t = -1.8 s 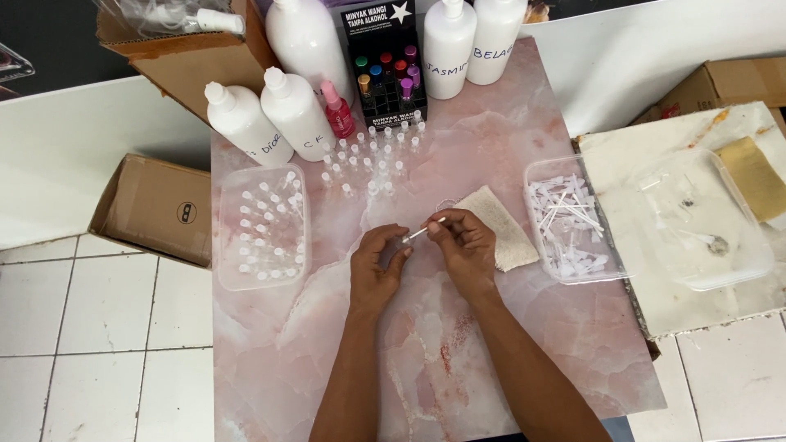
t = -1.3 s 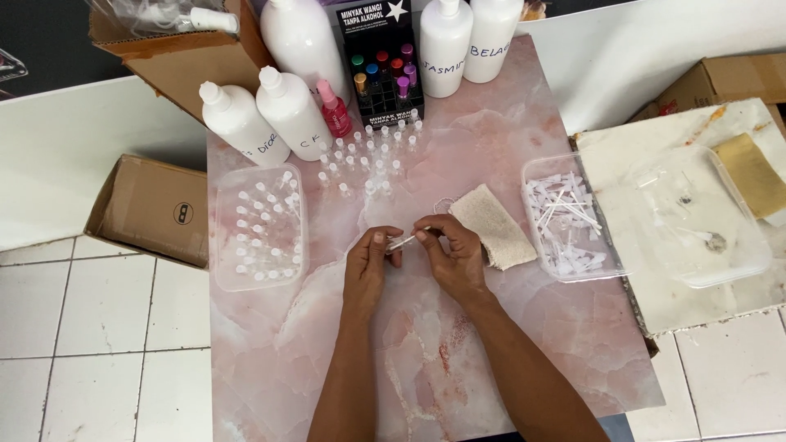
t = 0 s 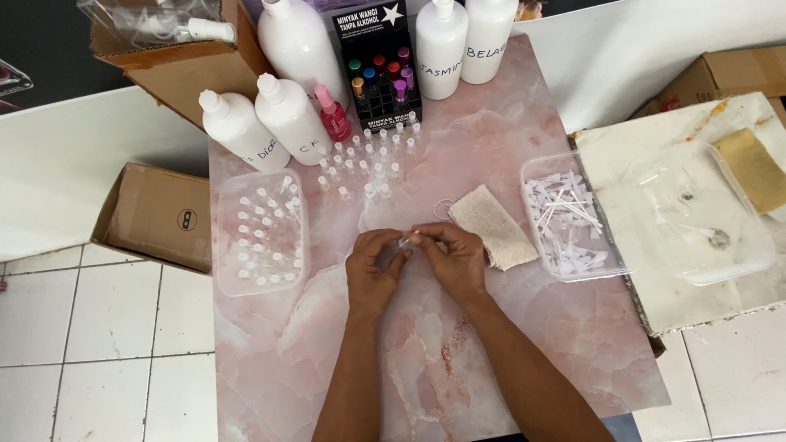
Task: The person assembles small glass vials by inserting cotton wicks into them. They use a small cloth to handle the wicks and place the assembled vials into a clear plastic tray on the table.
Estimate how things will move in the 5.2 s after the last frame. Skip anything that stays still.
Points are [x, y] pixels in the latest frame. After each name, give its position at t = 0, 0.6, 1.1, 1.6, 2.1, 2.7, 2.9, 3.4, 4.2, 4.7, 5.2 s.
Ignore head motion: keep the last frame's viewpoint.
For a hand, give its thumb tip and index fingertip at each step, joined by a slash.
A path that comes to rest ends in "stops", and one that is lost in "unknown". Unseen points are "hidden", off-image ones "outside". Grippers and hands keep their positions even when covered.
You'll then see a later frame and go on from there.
small clear glass vial: [403, 244] [404, 245] [400, 240] [406, 241] [427, 264] [425, 274] [426, 271] [396, 269] [396, 269] [396, 269] hidden
thin white wick stick: [409, 239] [412, 242] [438, 217] [418, 219] stops
small beige cloth: [494, 227] [494, 227] [494, 227] [499, 228] [471, 240] [452, 283] [460, 287] [453, 302] [464, 306] stops
left hand: [409, 250]/[404, 234] [409, 248]/[403, 239] [406, 248]/[401, 237] [409, 251]/[405, 236] [434, 273]/[427, 261] [437, 282]/[429, 267] [433, 283]/[427, 262] [399, 283]/[405, 269] [542, 215]/[549, 205] [547, 208]/[552, 203] [525, 206]/[534, 196]
right hand: [411, 235]/[410, 228] [407, 239]/[406, 239] [451, 210]/[456, 209] [449, 220]/[438, 214] [481, 241]/[478, 239] [445, 292]/[438, 285] [443, 303]/[439, 292] [470, 312]/[460, 309] [557, 197]/[544, 188] [559, 201]/[556, 195] [566, 185]/[549, 182]

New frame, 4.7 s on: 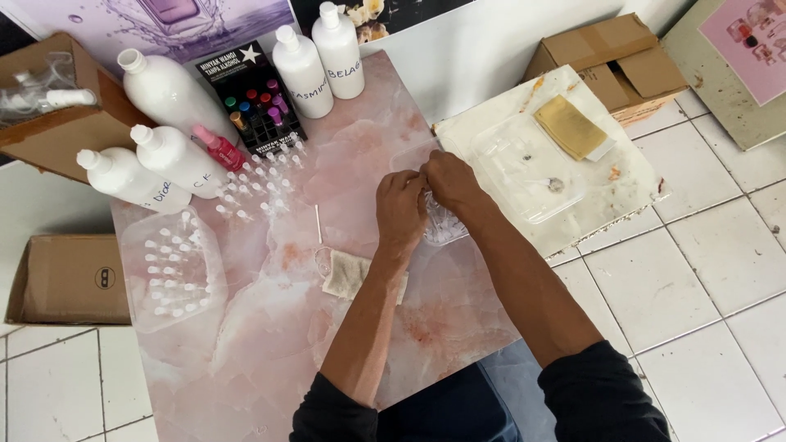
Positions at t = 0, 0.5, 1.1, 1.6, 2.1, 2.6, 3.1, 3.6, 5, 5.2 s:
small clear glass vial: [292, 265] hidden hidden [320, 268] [316, 272] [296, 274] hidden hidden [294, 270] [294, 270]
small translucent vial cap: hidden hidden [317, 251] [309, 258] [307, 269] [288, 270] hidden hidden [290, 269] [290, 269]
left hand: [421, 188]/[426, 184] [393, 191]/[397, 180] [318, 248]/[312, 245] [328, 274]/[314, 260] [318, 270]/[314, 262] [300, 274]/[298, 265] [301, 275]/[292, 261] [281, 272]/[276, 258] [429, 192]/[422, 177] [426, 193]/[418, 177]
right hand: [433, 181]/[430, 177] [421, 166]/[409, 167] [314, 243]/[307, 229] [316, 257]/[308, 255] [311, 264]/[302, 264] [290, 268]/[287, 273] [291, 270]/[289, 271] [302, 266]/[297, 271] [429, 228]/[428, 212] [428, 218]/[426, 204]

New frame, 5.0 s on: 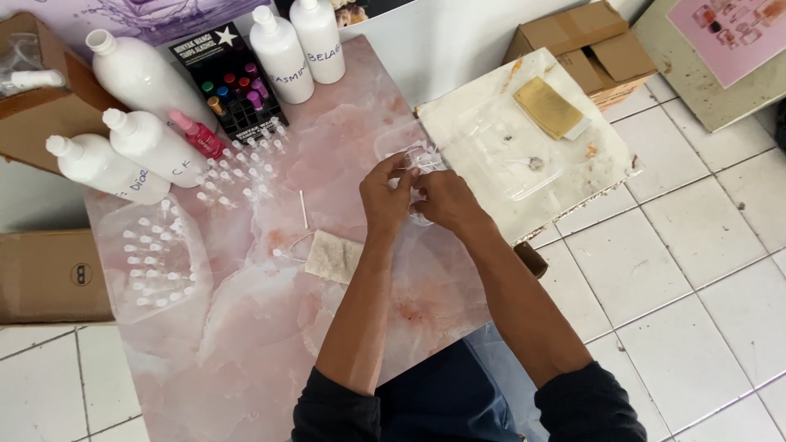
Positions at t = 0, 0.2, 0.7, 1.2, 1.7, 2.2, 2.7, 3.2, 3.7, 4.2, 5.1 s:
white wick stick with clear cap: hidden hidden [423, 170] [488, 155] [514, 173] [512, 168] hidden hidden hidden hidden hidden
thin white wick stick: hidden hidden hidden hidden hidden hidden hidden [444, 180] [423, 184] stops
small clear plastic cap: hidden hidden hidden hidden hidden hidden hidden [451, 168] [468, 157] [476, 154] [433, 165]
left hand: [416, 171]/[408, 156] [413, 172]/[404, 156] [416, 176]/[408, 156] [454, 169]/[450, 151] [504, 181]/[505, 168] [448, 155]/[452, 146] [433, 198]/[434, 193] [443, 176]/[443, 162] [429, 164]/[433, 156] [430, 175]/[438, 165] [421, 159]/[421, 148]
right hand: [417, 208]/[415, 193] [415, 198]/[412, 185] [429, 178]/[428, 163] [489, 158]/[484, 149] [514, 181]/[513, 168] [512, 176]/[515, 159] [488, 162]/[488, 148] [456, 175]/[448, 159] [462, 167]/[468, 146] [472, 162]/[474, 144] [443, 171]/[438, 164]

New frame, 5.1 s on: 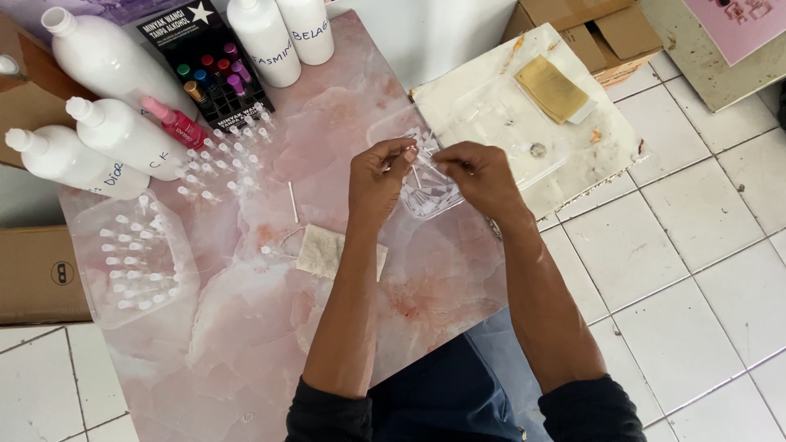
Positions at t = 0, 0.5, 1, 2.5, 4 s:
small clear glass vial: [269, 252] [269, 252] [269, 252] [289, 261] [284, 252]
small translucent vial cap: [265, 249] [265, 249] [265, 249] [287, 259] [282, 248]
thin white wick stick: [415, 173] [390, 166] [377, 176] hidden hidden
left hand: [415, 151]/[415, 139] [386, 154]/[386, 143] [371, 175]/[372, 162] [294, 234]/[287, 226] [268, 252]/[262, 233]
right hand: [440, 165]/[433, 157] [429, 196]/[418, 190] [384, 189]/[377, 170] [419, 185]/[423, 165] [284, 229]/[279, 219]

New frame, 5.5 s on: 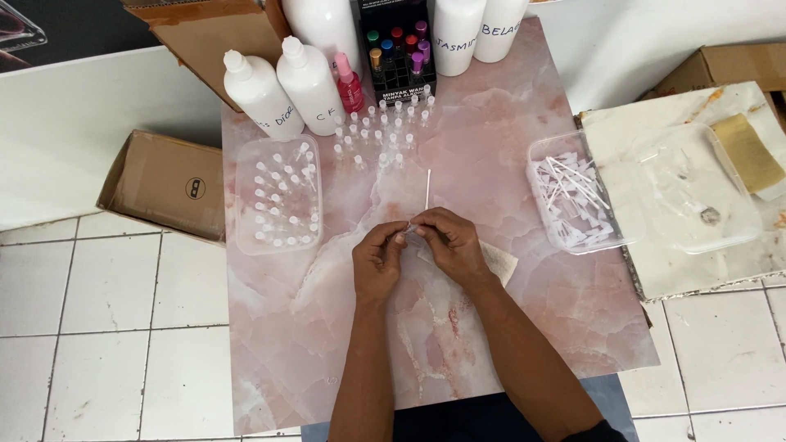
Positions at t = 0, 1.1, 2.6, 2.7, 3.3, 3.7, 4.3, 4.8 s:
small clear glass vial: [407, 233] [385, 229] [381, 232] [402, 238] [413, 241] [399, 236] [388, 232] [401, 231]
small beige cloth: [489, 260] [456, 250] [482, 220] [440, 232] [427, 249] [421, 249] [414, 260] [416, 243]
small translucent vial cap: [409, 227] [376, 221] hidden hidden hidden [391, 236] [381, 230] [398, 230]
left hand: [402, 233]/[408, 223] [384, 239]/[375, 215] [369, 230]/[369, 228] [392, 233]/[392, 230] [417, 242]/[416, 238] [402, 237]/[401, 233] [389, 233]/[392, 222] [403, 233]/[407, 225]
right hand: [416, 225]/[410, 221] [470, 251]/[467, 250] [499, 217]/[490, 217] [455, 230]/[450, 223] [438, 230]/[423, 251] [415, 249]/[409, 247] [408, 253]/[413, 268] [417, 242]/[411, 244]

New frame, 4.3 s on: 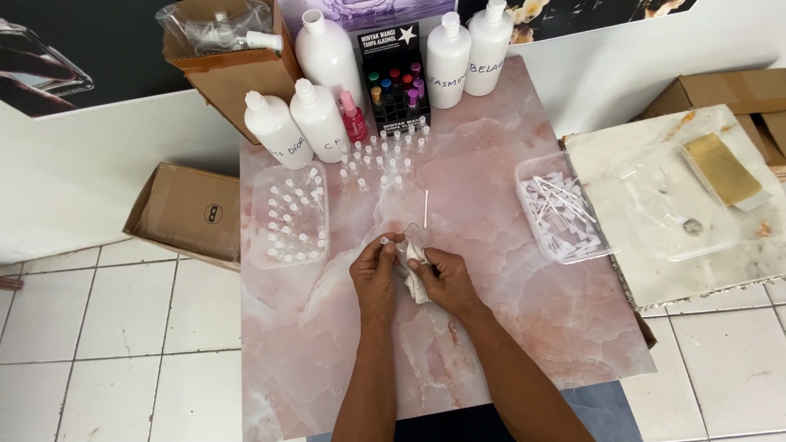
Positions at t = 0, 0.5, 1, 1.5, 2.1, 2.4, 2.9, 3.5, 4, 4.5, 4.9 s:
small clear glass vial: [391, 243] [402, 241] [400, 243] [389, 239] [368, 234] [361, 209] [360, 195] [377, 203] [377, 203] [377, 203] hidden
thin white wick stick: [426, 209] [426, 209] [426, 209] [426, 209] [426, 209] [426, 209] [426, 209] [426, 209] [424, 208] [430, 240] hidden
small beige cloth: [414, 266] [416, 250] [431, 246] [425, 247] [456, 241] [456, 239] [455, 238] [459, 249] [444, 309] [463, 269] [450, 244]
small translucent vial cap: [384, 241] [400, 240] [399, 240] [388, 236] [368, 229] [361, 204] [360, 191] hidden hidden hidden hidden
left hand: [391, 243]/[394, 233] [404, 243]/[408, 236] [402, 246]/[405, 238] [398, 243]/[393, 233] [372, 232]/[365, 223] [369, 208]/[359, 203] [370, 196]/[354, 192] [378, 226]/[376, 214] [430, 217]/[417, 218] [429, 251]/[426, 257] [434, 260]/[433, 267]
right hand: [409, 262]/[414, 276] [416, 250]/[412, 253] [431, 239]/[433, 246] [428, 240]/[425, 243] [460, 232]/[460, 229] [460, 234]/[458, 229] [461, 230]/[458, 227] [469, 237]/[465, 235] [449, 325]/[440, 311] [468, 257]/[473, 249] [455, 256]/[452, 244]

